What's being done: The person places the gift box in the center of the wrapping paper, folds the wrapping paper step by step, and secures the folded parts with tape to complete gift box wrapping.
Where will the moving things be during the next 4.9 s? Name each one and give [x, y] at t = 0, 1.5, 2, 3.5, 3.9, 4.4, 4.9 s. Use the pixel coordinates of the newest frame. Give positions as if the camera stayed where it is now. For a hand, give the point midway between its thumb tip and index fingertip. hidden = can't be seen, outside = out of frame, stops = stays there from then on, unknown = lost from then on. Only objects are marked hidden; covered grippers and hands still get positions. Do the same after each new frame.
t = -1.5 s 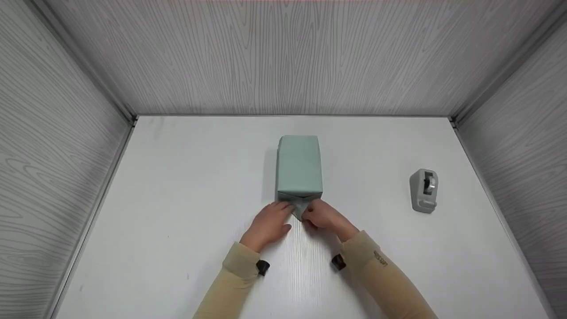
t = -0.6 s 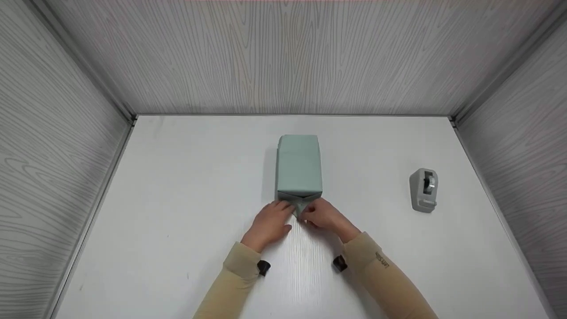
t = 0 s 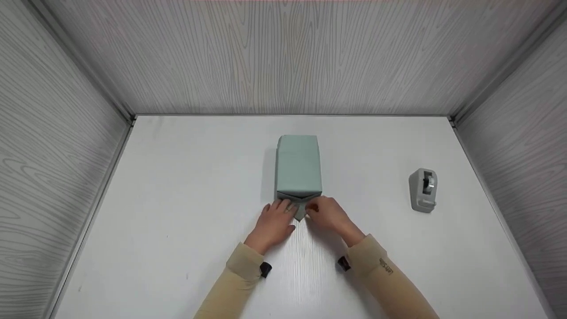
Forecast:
right hand: [303, 206] [303, 215] [301, 218] [306, 220] [318, 200] [314, 189] [314, 189]

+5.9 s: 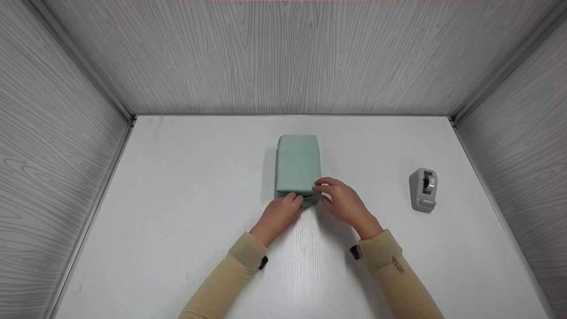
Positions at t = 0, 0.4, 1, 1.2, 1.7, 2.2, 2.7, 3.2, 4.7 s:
left hand: [296, 201] [295, 198] [299, 194] [299, 193] [300, 192] [290, 187] [287, 187] [288, 187] [292, 186]

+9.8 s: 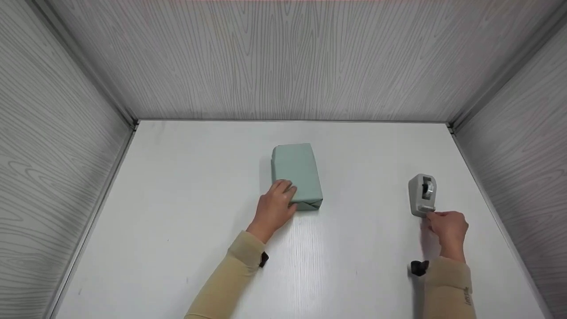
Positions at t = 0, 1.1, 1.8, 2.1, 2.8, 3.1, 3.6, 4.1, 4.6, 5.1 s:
strip of clear tape: [428, 213] [338, 222] [304, 208] [303, 204] [304, 200] [303, 201] [303, 201] hidden hidden hidden
right hand: [427, 212] [335, 218] [299, 207] [299, 204] [298, 205] [298, 204] [305, 207] [303, 204] stops

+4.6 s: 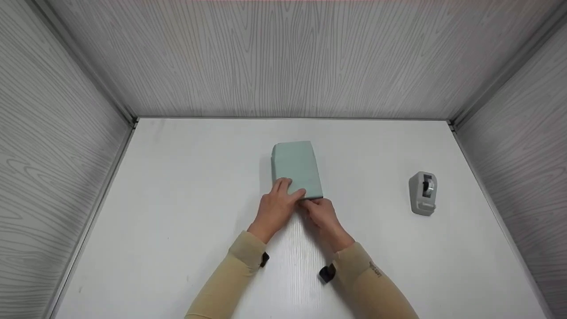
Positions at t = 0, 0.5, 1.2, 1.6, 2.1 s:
left hand: [296, 190] [296, 190] [291, 188] [275, 173] unknown
right hand: [301, 201] [300, 203] [317, 198] [321, 175] unknown

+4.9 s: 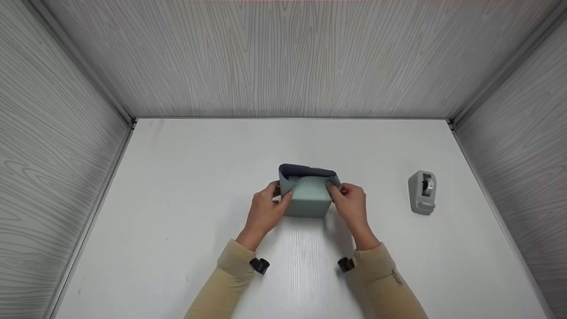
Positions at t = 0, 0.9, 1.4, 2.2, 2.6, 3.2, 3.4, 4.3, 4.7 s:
right hand: [327, 187] [324, 184] [327, 184] [328, 182] [327, 181] [325, 179] [327, 185] [327, 182] [329, 175]

